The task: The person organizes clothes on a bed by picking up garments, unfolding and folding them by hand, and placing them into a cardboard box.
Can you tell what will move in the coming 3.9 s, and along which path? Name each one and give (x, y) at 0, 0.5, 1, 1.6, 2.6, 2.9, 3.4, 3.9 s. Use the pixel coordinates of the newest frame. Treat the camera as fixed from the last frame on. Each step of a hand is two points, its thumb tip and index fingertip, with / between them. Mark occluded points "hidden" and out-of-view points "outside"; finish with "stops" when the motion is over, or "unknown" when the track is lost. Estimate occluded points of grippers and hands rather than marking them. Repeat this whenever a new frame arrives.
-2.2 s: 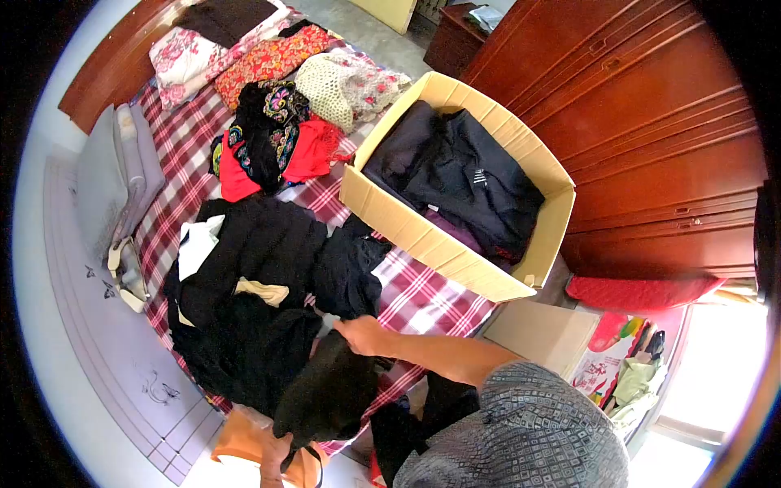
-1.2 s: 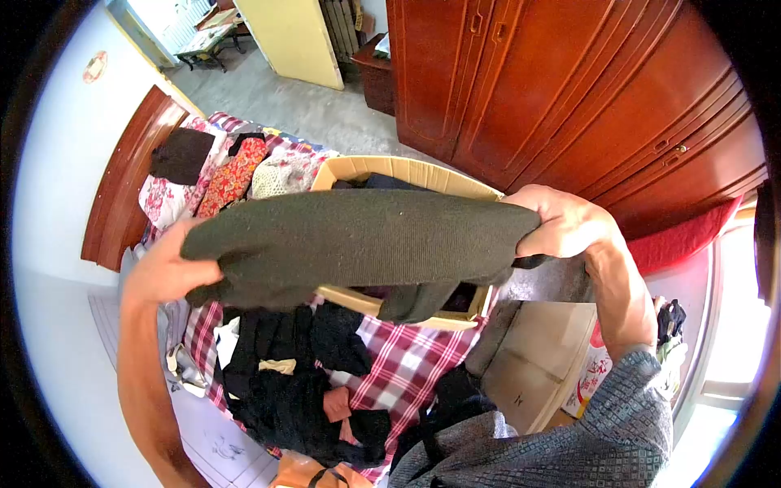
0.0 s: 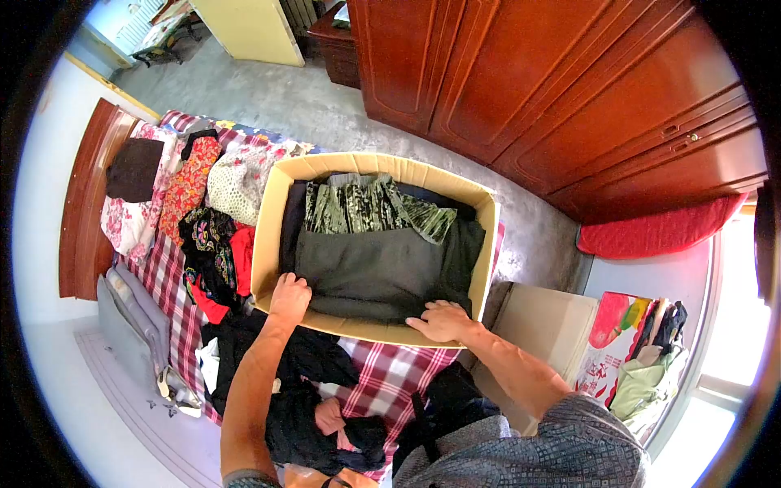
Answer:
dark olive garment with patterned panel: (370, 262) (376, 261) (381, 252) (359, 255) (325, 278) stops
black fleece trousers: (238, 348) (238, 348) (238, 348) (238, 348) (238, 348) (238, 365) (222, 390) (283, 431)
left hand: (301, 300)/(303, 294) (327, 275)/(310, 265) (363, 284)/(342, 237) (340, 313)/(315, 284) (284, 366)/(250, 352) (271, 366)/(251, 354) (223, 421)/(220, 414) (299, 480)/(296, 471)
right hand: (413, 324)/(426, 319) (422, 323)/(431, 311) (411, 274)/(444, 235) (414, 263)/(447, 232) (413, 258)/(445, 230) (417, 259)/(446, 233) (415, 257)/(445, 232) (384, 287)/(396, 257)

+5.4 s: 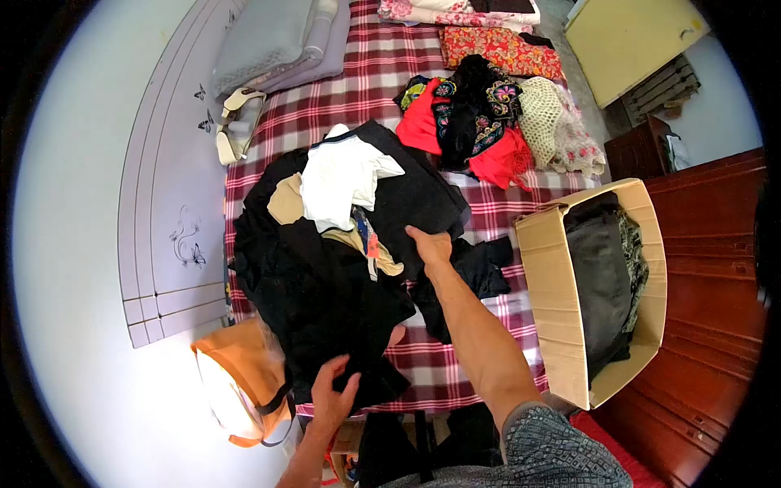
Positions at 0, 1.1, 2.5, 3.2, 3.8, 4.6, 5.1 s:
black fleece trousers: (330, 311) (302, 365) (322, 345) (323, 353) (315, 361) (306, 376) (354, 413)
charcoal gray garment: (415, 195) (380, 213) (409, 209) (381, 196) (403, 49) hidden hidden
left hand: (358, 378)/(344, 360) (268, 389)/(290, 374) (355, 405)/(345, 389) (343, 409)/(332, 385) (300, 416)/(296, 389) (284, 437)/(276, 396) (342, 481)/(330, 438)
right hand: (405, 226)/(431, 227) (349, 422)/(318, 406) (422, 239)/(442, 248) (378, 211)/(393, 187) (382, 7)/outside (419, 417)/(421, 399) (413, 439)/(399, 420)

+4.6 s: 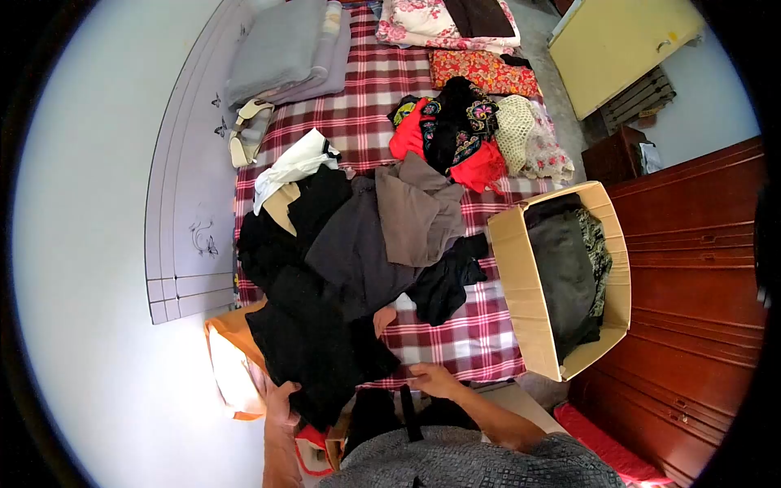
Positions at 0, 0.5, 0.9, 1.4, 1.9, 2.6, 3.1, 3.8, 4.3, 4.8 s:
black fleece trousers: (311, 348) (355, 381) (379, 408) (400, 430) (462, 484) (478, 480) hidden hidden outside outside
left hand: (296, 391)/(289, 358) (347, 424)/(336, 391) (370, 444)/(353, 402) (396, 455)/(390, 419) (431, 457)/(348, 413) outside/(474, 468) unknown
right hand: (409, 384)/(410, 369) (405, 385)/(393, 372) (428, 441)/(424, 390) (449, 415)/(447, 405) (487, 476)/(485, 466) (540, 464)/(540, 439) unknown

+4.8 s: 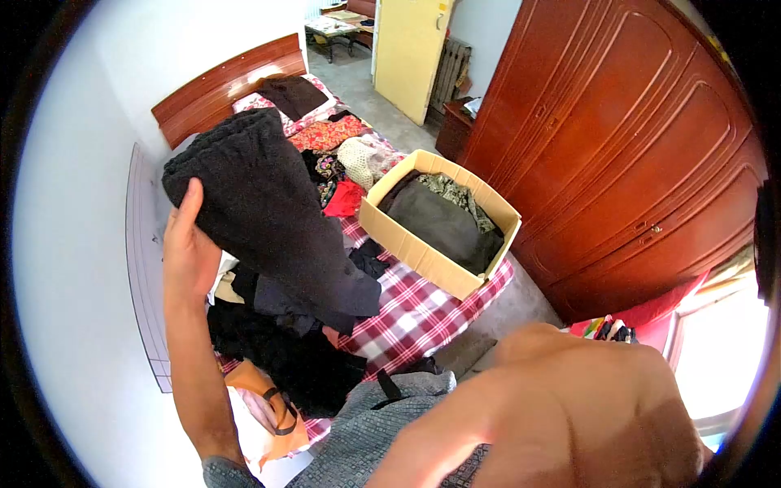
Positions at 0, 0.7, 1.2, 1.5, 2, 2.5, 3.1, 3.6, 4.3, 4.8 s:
black fleece trousers: (271, 213) (267, 211) (239, 232) (234, 247) (243, 211) (342, 208) (404, 317) (410, 166) (446, 161) (450, 112)
left hand: (191, 182)/(216, 162) (171, 184)/(203, 154) (124, 210)/(158, 163) (104, 225)/(130, 178) (83, 150)/(110, 116) (290, 253)/(336, 249) (358, 322)/(342, 303) (384, 143)/(372, 135) (422, 150)/(417, 151) (445, 121)/(438, 115)
right hand: outside (511, 194)/(434, 154) (348, 255)/(334, 282) (361, 263)/(361, 276) (420, 236)/(415, 258) (403, 241)/(393, 234) (425, 303)/(424, 291) (443, 107)/(433, 106) (459, 117)/(455, 120) (478, 90)/(466, 87)

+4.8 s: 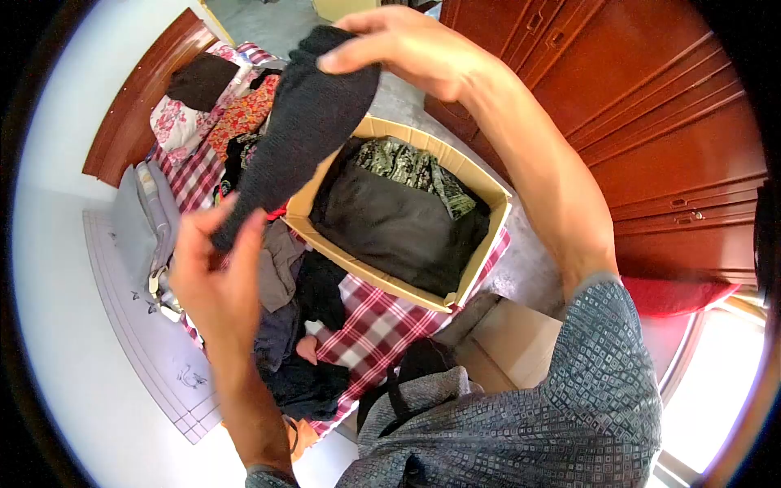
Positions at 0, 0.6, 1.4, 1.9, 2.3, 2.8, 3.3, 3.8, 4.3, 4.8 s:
black fleece trousers: (305, 122) (393, 222) (397, 222) (386, 216) stops
taupe brown top: (277, 265) (277, 265) (277, 265) (277, 265) (277, 265) (277, 265) (265, 260) (289, 280) (328, 300) (400, 323)
left hand: (252, 218)/(234, 210) (442, 292)/(438, 284) (370, 220)/(360, 187) (375, 222)/(348, 182) (323, 246)/(312, 234) (289, 321)/(267, 308) (276, 297)/(270, 288) (291, 333)/(284, 322) (346, 360)/(346, 349) (289, 366)/(297, 366)
right hand: (322, 70)/(320, 49) (459, 231)/(467, 219) (439, 244)/(442, 204) (418, 264)/(429, 213) (419, 263)/(429, 212) (421, 262)/(427, 213) (420, 262)/(425, 214) (393, 251)/(400, 222) (353, 317)/(338, 329) (407, 328)/(397, 329)

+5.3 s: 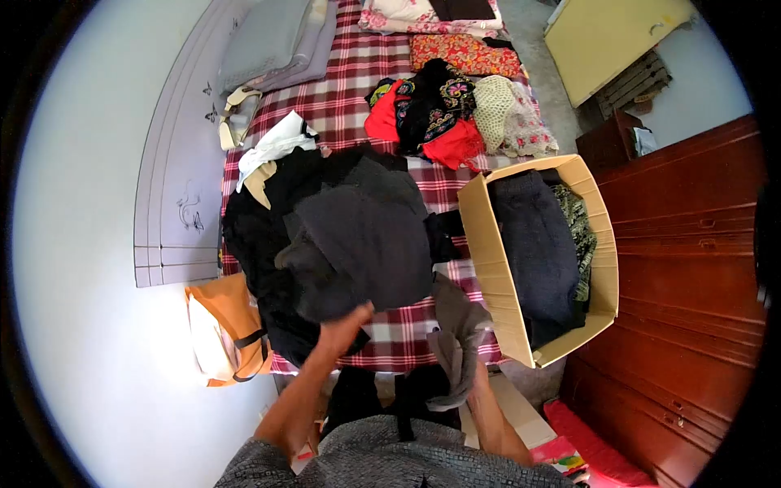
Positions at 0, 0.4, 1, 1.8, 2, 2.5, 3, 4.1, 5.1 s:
taupe brown top: (456, 338) (460, 264) (465, 265) (479, 359) (470, 361) (416, 357) (434, 352) (462, 429) (390, 300)
dark slate-purple garment: (360, 254) (431, 348) (420, 374) (249, 263) (248, 224) (215, 295) stops
left hand: (370, 313)/(365, 297) (395, 443)/(407, 380) (412, 410)/(407, 365) (198, 308)/(228, 281) (217, 302)/(232, 293) (375, 368)/(390, 343) (391, 393)/(397, 352) (404, 427)/(448, 300) (264, 267)/(268, 256)
right hand: (468, 347)/(459, 340) (448, 336)/(441, 318) (459, 363)/(456, 337) (505, 391)/(494, 360) (486, 406)/(491, 363) (463, 377)/(448, 352) (437, 449)/(440, 433) outside (503, 338)/(504, 326)

